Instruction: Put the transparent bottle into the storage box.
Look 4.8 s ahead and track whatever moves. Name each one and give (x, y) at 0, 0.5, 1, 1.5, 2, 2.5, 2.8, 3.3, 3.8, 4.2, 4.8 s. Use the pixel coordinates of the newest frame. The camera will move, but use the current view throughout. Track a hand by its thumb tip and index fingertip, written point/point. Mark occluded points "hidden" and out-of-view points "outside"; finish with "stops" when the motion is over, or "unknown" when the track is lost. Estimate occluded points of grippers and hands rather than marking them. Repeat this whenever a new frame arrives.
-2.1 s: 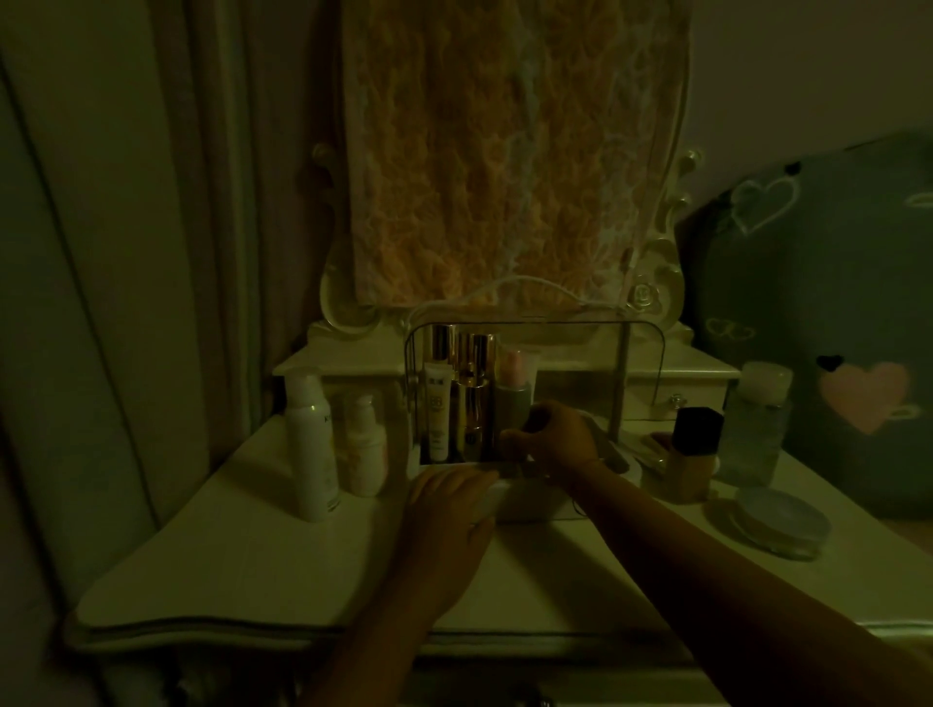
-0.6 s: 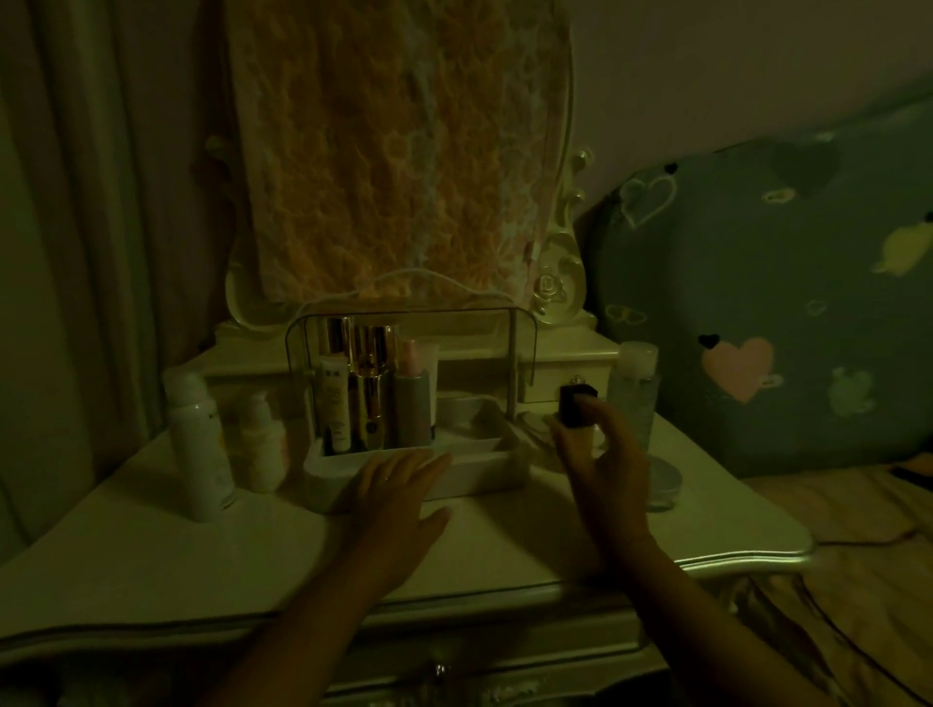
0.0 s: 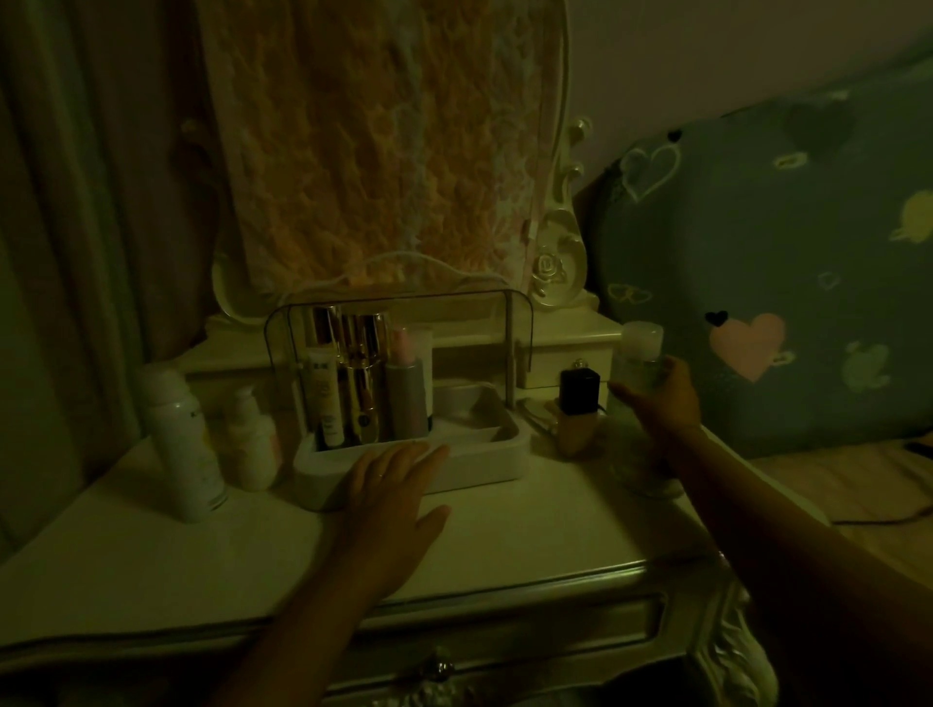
transparent bottle: (634, 379) (646, 357) (636, 359) (548, 395) (462, 372) (455, 375) stops
left hand: (451, 493)/(444, 429) (449, 494)/(444, 430) (449, 494)/(444, 430) (450, 494)/(445, 430) (439, 501)/(439, 431) (443, 495)/(442, 435) (444, 494)/(443, 433) (444, 494)/(441, 433) (442, 494)/(441, 433) (442, 494)/(440, 433) (431, 479)/(423, 433)
right hand: (609, 382)/(652, 357) (619, 358)/(661, 339) (605, 371)/(645, 333) (518, 409)/(555, 364) (438, 384)/(473, 347) (437, 378)/(472, 354) (435, 384)/(469, 365) (439, 388)/(472, 357) (448, 407)/(464, 369) (448, 404)/(460, 373) (454, 458)/(461, 432)

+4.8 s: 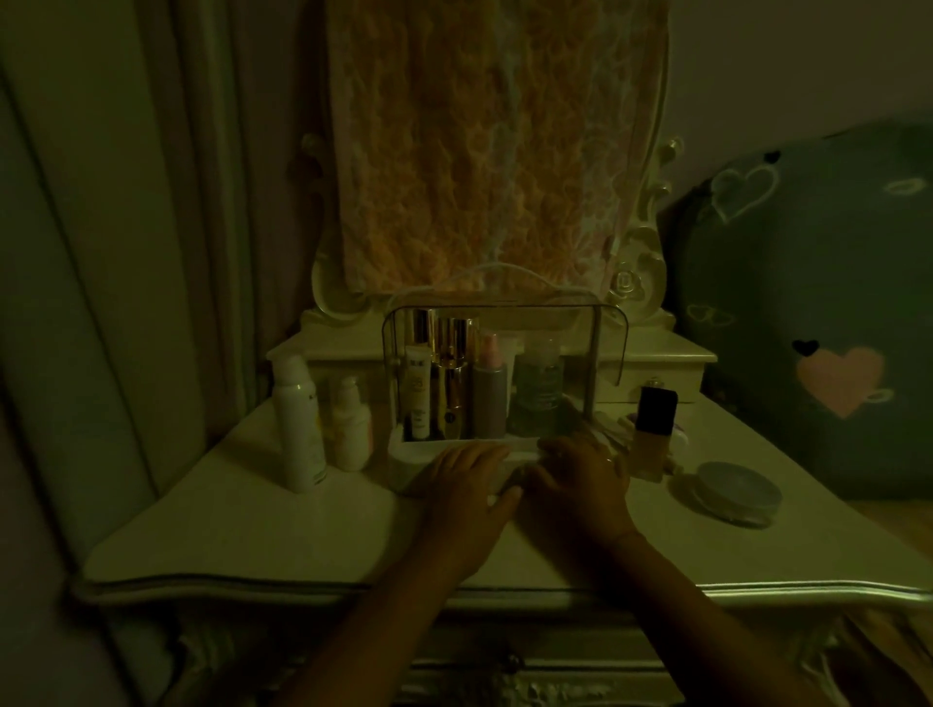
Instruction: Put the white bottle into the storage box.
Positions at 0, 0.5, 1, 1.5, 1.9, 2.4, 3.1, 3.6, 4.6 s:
tall white spray bottle: (299, 423) (299, 423) (313, 421) (419, 451) (520, 435) (527, 439) (531, 375) (525, 384) (523, 386)
left hand: (517, 478)/(510, 434) (331, 429)/(265, 410) (336, 440)/(303, 429) (424, 486)/(416, 454) (519, 480)/(517, 448) (473, 464)/(473, 438) stops
right hand: (535, 461)/(541, 437) (528, 469)/(537, 442) (530, 469)/(539, 443) (529, 454)/(537, 430) (510, 456)/(516, 421) (516, 459)/(524, 425) (522, 376)/(533, 343) (517, 389)/(531, 369) (573, 404)/(589, 390)

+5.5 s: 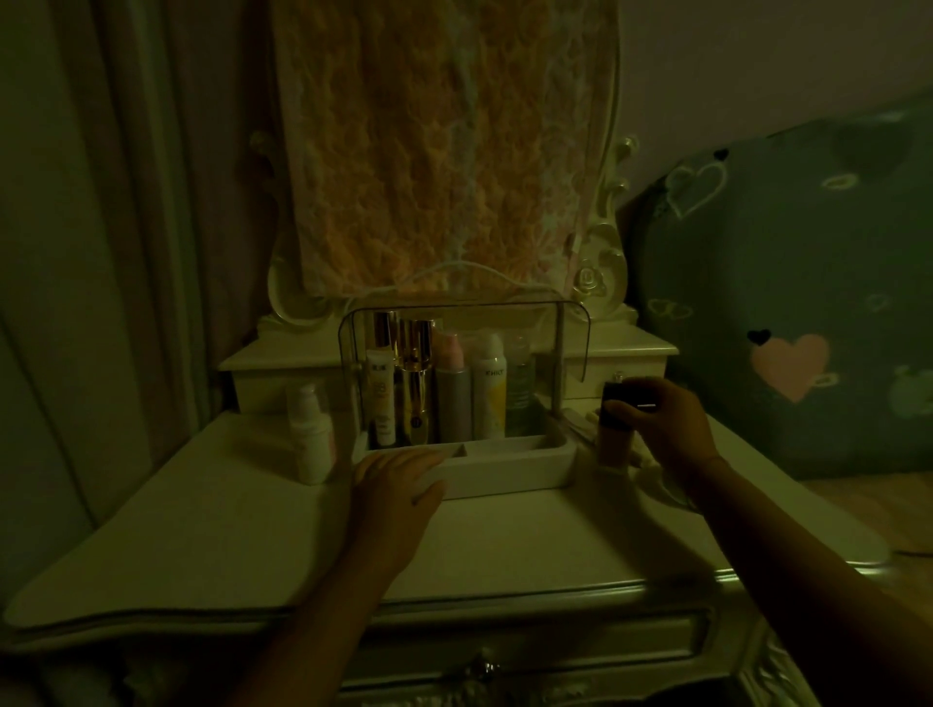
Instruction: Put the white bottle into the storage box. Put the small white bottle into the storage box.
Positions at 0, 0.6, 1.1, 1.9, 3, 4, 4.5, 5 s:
foundation bottle with black cap: (617, 424) (590, 436) (527, 428) (524, 393) (520, 401) stops
left hand: (441, 471)/(441, 438) (443, 471)/(442, 440) (522, 448)/(514, 413) (508, 436)/(502, 415) (457, 464)/(464, 441) (352, 433)/(325, 422) (340, 437)/(308, 422) (332, 457)/(312, 438)
right hand: (613, 401)/(622, 380) (587, 407)/(587, 386) (523, 400)/(527, 375) (519, 368)/(514, 350) (519, 382)/(522, 360) (474, 481)/(485, 450) stops

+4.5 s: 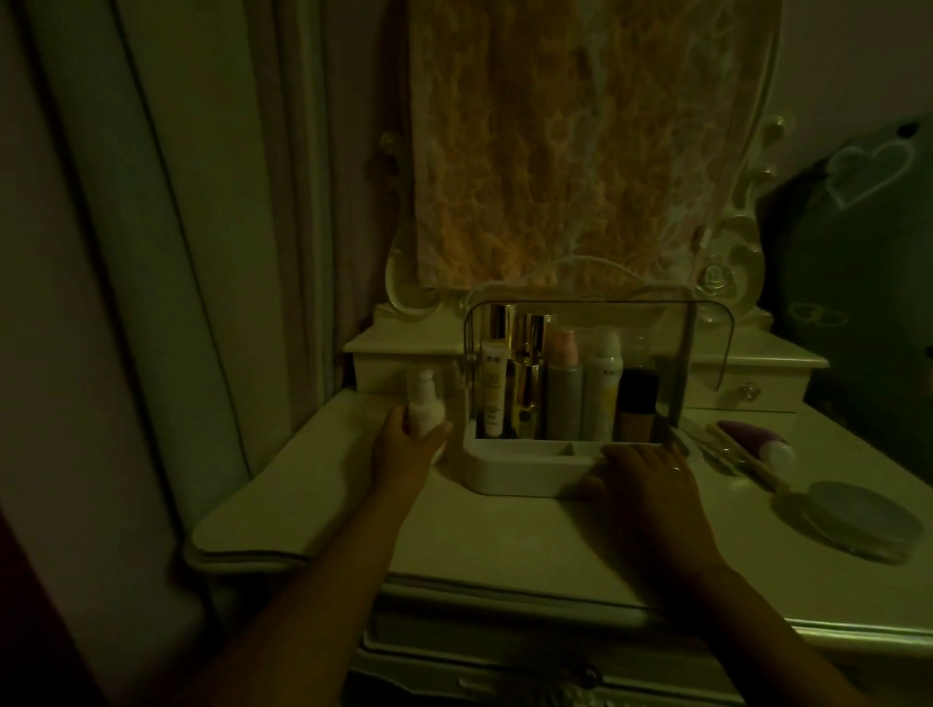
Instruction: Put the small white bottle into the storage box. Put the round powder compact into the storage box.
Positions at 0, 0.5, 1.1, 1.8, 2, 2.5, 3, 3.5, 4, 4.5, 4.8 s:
small white pump bottle: (424, 415) (425, 430) (518, 470) (535, 469) (545, 404) (508, 400) (493, 418) (500, 421) stops
round powder compact: (863, 519) (863, 519) (863, 519) (863, 519) (863, 519) (863, 519) (863, 519) (863, 519) (848, 519) (836, 520) (760, 524)
left hand: (451, 422)/(421, 406) (444, 441)/(425, 421) (528, 492)/(516, 455) (482, 445)/(463, 418) (482, 448)/(467, 426) (481, 451)/(465, 423) (482, 451)/(471, 424) stops
right hand: (588, 485)/(602, 454) (591, 481)/(602, 455) (542, 490)/(556, 452) (516, 480)/(537, 444) (524, 417)/(532, 392) (498, 404)/(507, 385) (482, 435)/(500, 418) (589, 432)/(602, 403) (771, 447)/(792, 431) (780, 505)/(820, 480) (709, 526)/(734, 457)

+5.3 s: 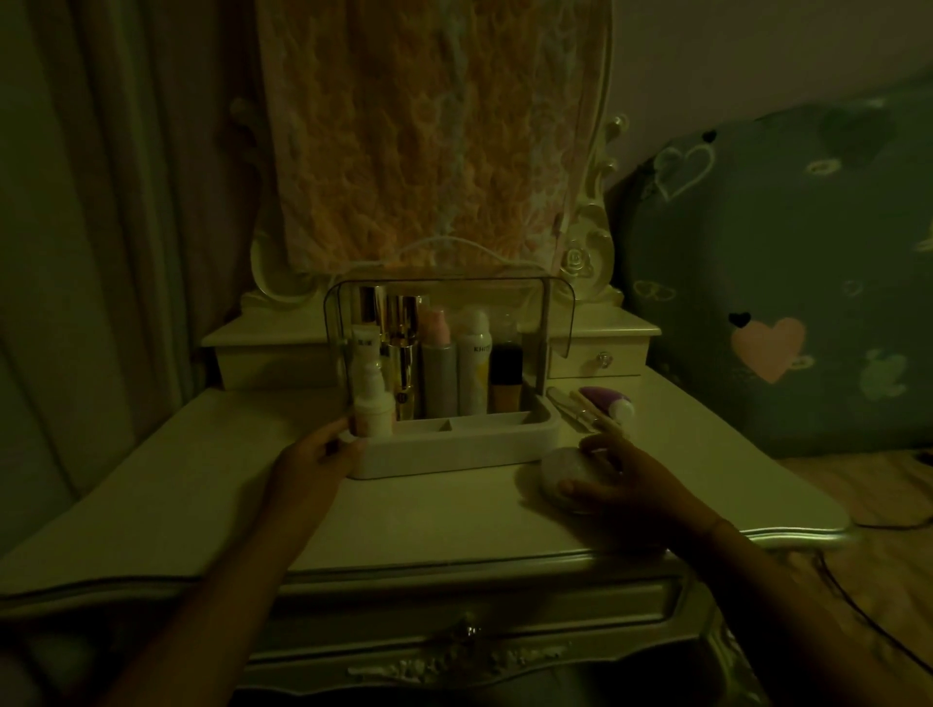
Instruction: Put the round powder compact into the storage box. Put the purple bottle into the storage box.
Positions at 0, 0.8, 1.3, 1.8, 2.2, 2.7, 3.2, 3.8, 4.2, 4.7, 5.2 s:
round powder compact: (576, 478) (561, 426) (525, 390) (514, 409) stops
purple bottle with white cap: (608, 402) (608, 402) (608, 402) (608, 402) (608, 402) (608, 402) (608, 402) (601, 397) (627, 369) (578, 413) (502, 420)
right hand: (562, 485)/(574, 442) (562, 432)/(564, 399) (529, 386)/(543, 366) (526, 387)/(526, 372) (528, 387)/(526, 377) (533, 390)/(528, 386) (608, 363)/(621, 357) (593, 390)/(607, 411) (626, 381)/(635, 375) (574, 439)/(562, 418) (485, 436)/(488, 418)

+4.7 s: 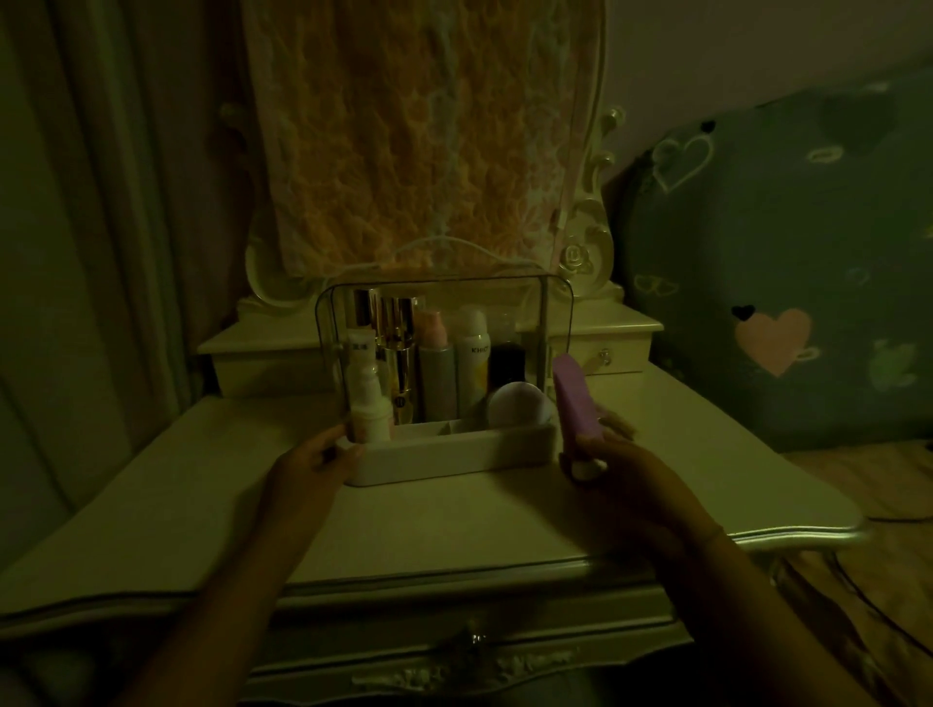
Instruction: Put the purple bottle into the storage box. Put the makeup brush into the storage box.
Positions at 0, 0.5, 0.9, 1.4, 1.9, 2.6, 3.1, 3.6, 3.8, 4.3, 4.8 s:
purple bottle with white cap: (579, 415) (498, 424) (521, 429) (458, 380) (425, 395) stops
slim beige makeup brush: (615, 421) (615, 421) (615, 421) (615, 421) (615, 421) (615, 421) (615, 421) (599, 408) (606, 399) (587, 407) (486, 358)
right hand: (575, 442)/(562, 420) (484, 440)/(487, 421) (508, 433)/(518, 406) (463, 364)/(463, 341) (428, 389)/(430, 366) (471, 383)/(471, 357) (619, 419)/(624, 399) (612, 414)/(619, 403) (624, 410)/(622, 403) (583, 429)/(579, 424) (488, 371)/(484, 361)

